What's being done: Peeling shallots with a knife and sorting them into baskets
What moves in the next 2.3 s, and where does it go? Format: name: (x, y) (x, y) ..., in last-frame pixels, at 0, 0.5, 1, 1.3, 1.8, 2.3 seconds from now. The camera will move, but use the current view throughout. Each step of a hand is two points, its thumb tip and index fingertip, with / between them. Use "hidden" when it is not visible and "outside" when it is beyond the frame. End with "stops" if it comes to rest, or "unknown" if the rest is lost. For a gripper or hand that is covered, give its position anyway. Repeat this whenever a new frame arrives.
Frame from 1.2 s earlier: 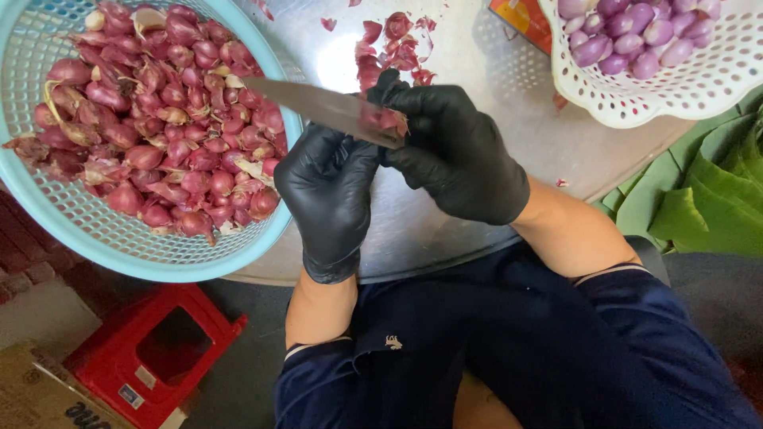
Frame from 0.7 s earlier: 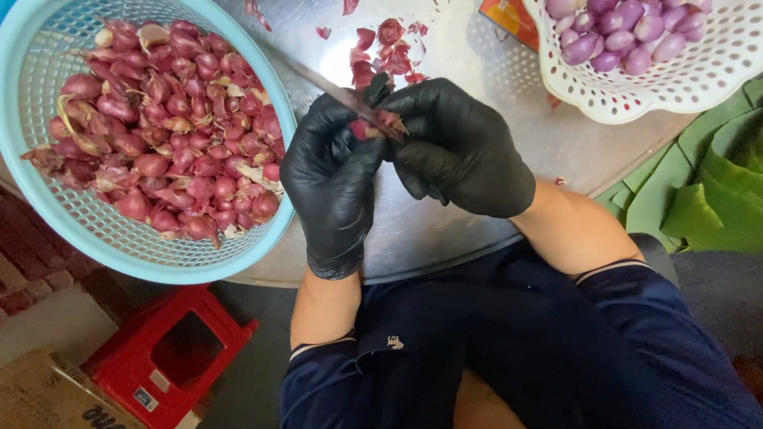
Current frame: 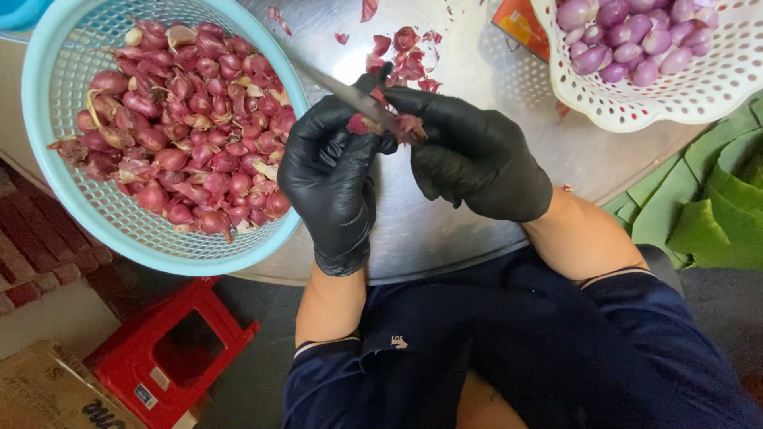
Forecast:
kitchen knife: (353, 98) (348, 119) (357, 75) (356, 89) (354, 91) (385, 80)
red shallot: (366, 123) (377, 120) (382, 121) (379, 119) (365, 122) (357, 114)
left hand: (376, 130)/(349, 108) (373, 129)/(358, 103) (386, 124)/(377, 117) (376, 129)/(365, 100) (362, 136)/(359, 93) (351, 132)/(343, 94)
right hand: (420, 152)/(396, 91) (402, 163)/(386, 105) (411, 142)/(400, 92) (409, 154)/(399, 100) (412, 156)/(394, 108) (433, 116)/(410, 73)

